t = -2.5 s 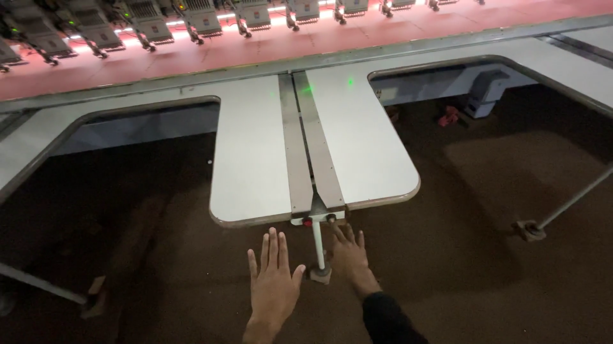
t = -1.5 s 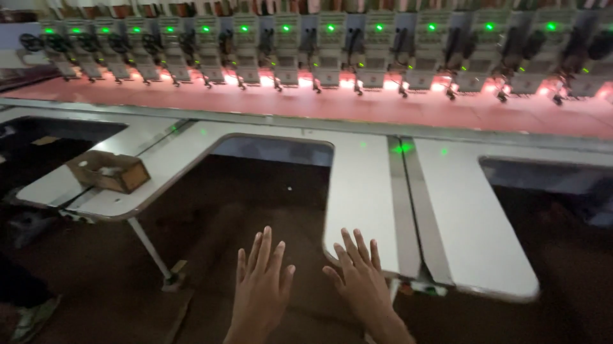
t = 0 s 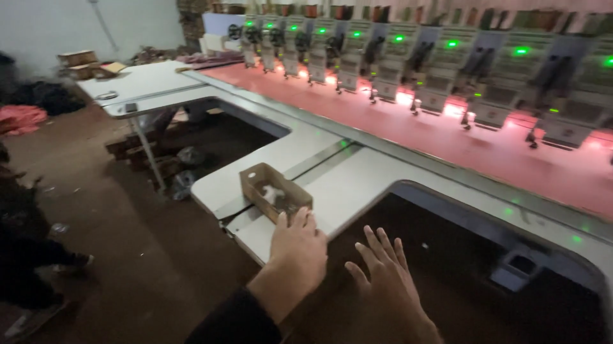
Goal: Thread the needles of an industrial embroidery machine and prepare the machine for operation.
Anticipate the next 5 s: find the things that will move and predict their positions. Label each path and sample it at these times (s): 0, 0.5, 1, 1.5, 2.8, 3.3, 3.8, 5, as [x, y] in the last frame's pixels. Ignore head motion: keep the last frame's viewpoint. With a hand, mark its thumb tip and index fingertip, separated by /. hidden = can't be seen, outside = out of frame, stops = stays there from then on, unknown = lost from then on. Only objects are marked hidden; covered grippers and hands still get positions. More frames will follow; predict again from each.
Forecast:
white wad of waste thread: [272, 195] [272, 195] [272, 195] [292, 260] [293, 164] [301, 156] [294, 158] [312, 196]
left hand: [322, 256]/[320, 229] [325, 249]/[325, 223] [309, 268]/[316, 247] [325, 288]/[342, 283] [347, 281]/[366, 275] [341, 277]/[375, 257] [350, 245]/[356, 250] [335, 291]/[345, 296]
right hand: [346, 266]/[356, 244] [331, 260]/[338, 239] [348, 280]/[357, 265] [336, 320]/[336, 300] [355, 273]/[364, 264] [376, 250]/[387, 239] [369, 253]/[378, 244] [382, 284]/[373, 285]

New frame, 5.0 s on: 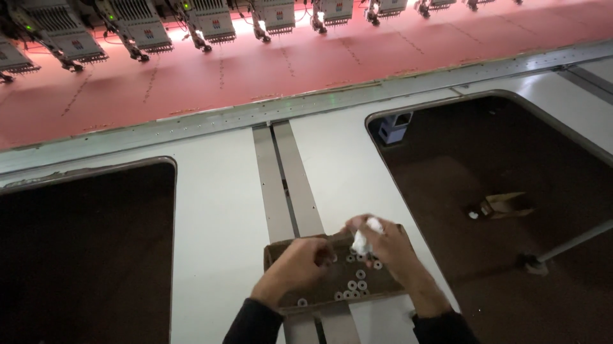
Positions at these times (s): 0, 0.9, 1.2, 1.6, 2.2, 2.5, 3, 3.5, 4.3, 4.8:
white wad of waste thread: [366, 236] [375, 247] [402, 232] [352, 255] [366, 258] [350, 257] [376, 254] [393, 246] [345, 259] [379, 257]
small metal bobbin: hidden [279, 236] [275, 236] [274, 238] [269, 239] [283, 242] [261, 240] [244, 233] [290, 243] [290, 248]
left hand: [327, 267]/[335, 261] [283, 244]/[288, 235] [277, 243]/[282, 235] [276, 246]/[280, 236] [272, 237]/[277, 232] [286, 246]/[288, 241] [271, 237]/[271, 238] [256, 240]/[253, 233] [290, 248]/[294, 243] [291, 251]/[293, 249]
right hand: [357, 224]/[346, 230] [358, 246]/[353, 234] [385, 224]/[381, 220] [333, 254]/[330, 256] [339, 251]/[341, 255] [332, 239]/[327, 214] [360, 224]/[364, 200] [380, 228]/[383, 205] [325, 243]/[320, 224] [367, 227]/[364, 226]

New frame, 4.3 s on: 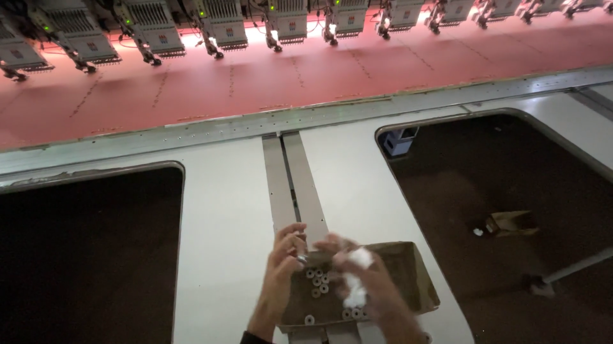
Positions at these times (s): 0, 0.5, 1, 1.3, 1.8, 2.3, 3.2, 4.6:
white wad of waste thread: [356, 277] [390, 277] [347, 279] [342, 306] [344, 305] [346, 302] hidden hidden
left hand: [300, 263]/[305, 257] [301, 266]/[303, 263] [327, 273]/[324, 262] [324, 227]/[322, 216] [331, 258]/[327, 249] [337, 269]/[336, 251] [353, 275]/[335, 224] [343, 225]/[324, 199]
right hand: [337, 259]/[331, 239] [380, 244]/[375, 243] [339, 282]/[337, 272] [335, 294]/[337, 277] [354, 308]/[348, 293] [350, 306]/[345, 278] [356, 209]/[365, 162] [350, 211]/[344, 184]

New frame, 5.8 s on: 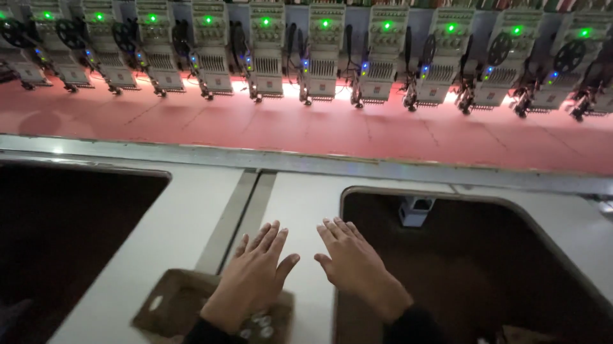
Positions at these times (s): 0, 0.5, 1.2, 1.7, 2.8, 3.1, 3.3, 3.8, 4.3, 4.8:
brown cardboard bobbin box: [209, 312] [209, 312] [219, 314] [246, 307] [257, 308] stops
white wad of waste thread: hidden hidden [190, 317] [190, 317] [216, 256] [210, 246] [250, 238] [235, 250] [195, 263] [208, 271]
left hand: [296, 257]/[285, 230] [258, 258]/[260, 278] [181, 292]/[187, 264] [178, 306]/[183, 282] [236, 268]/[241, 253] [230, 291]/[237, 235] [232, 273]/[244, 274] [220, 257]/[227, 262] [187, 248]/[221, 251] [217, 265]/[191, 246]
right hand: [316, 257]/[317, 225] [304, 255]/[287, 241] [222, 302]/[221, 264] [227, 297]/[222, 275] [237, 246]/[241, 230] [227, 252]/[230, 245] [249, 241]/[256, 242] [236, 235]/[243, 263] [210, 279]/[205, 249] [231, 285]/[203, 262]

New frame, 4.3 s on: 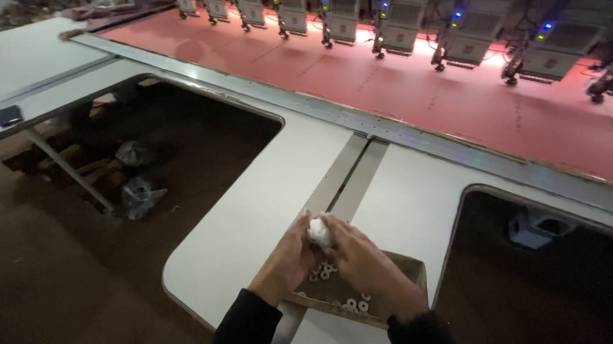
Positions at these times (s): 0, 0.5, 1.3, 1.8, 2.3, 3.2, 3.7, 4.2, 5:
white wad of waste thread: [320, 232] [329, 243] [73, 240] outside outside outside outside hidden hidden
left hand: [310, 211]/[339, 224] [339, 241]/[308, 208] [52, 270]/[26, 253] outside outside outside outside outside outside
right hand: [323, 248]/[321, 215] [338, 259]/[316, 227] [118, 245]/[83, 217] outside outside outside outside outside outside

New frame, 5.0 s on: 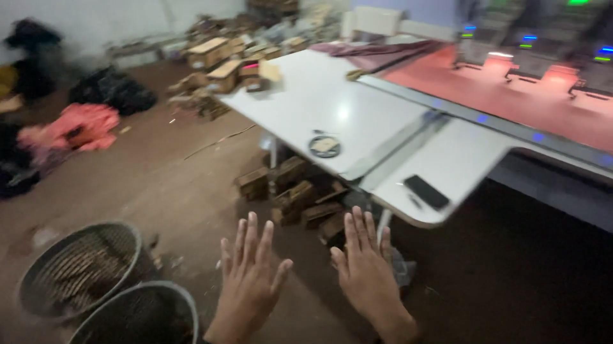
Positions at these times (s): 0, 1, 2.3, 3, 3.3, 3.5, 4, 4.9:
left hand: [288, 265]/[268, 226] outside unknown

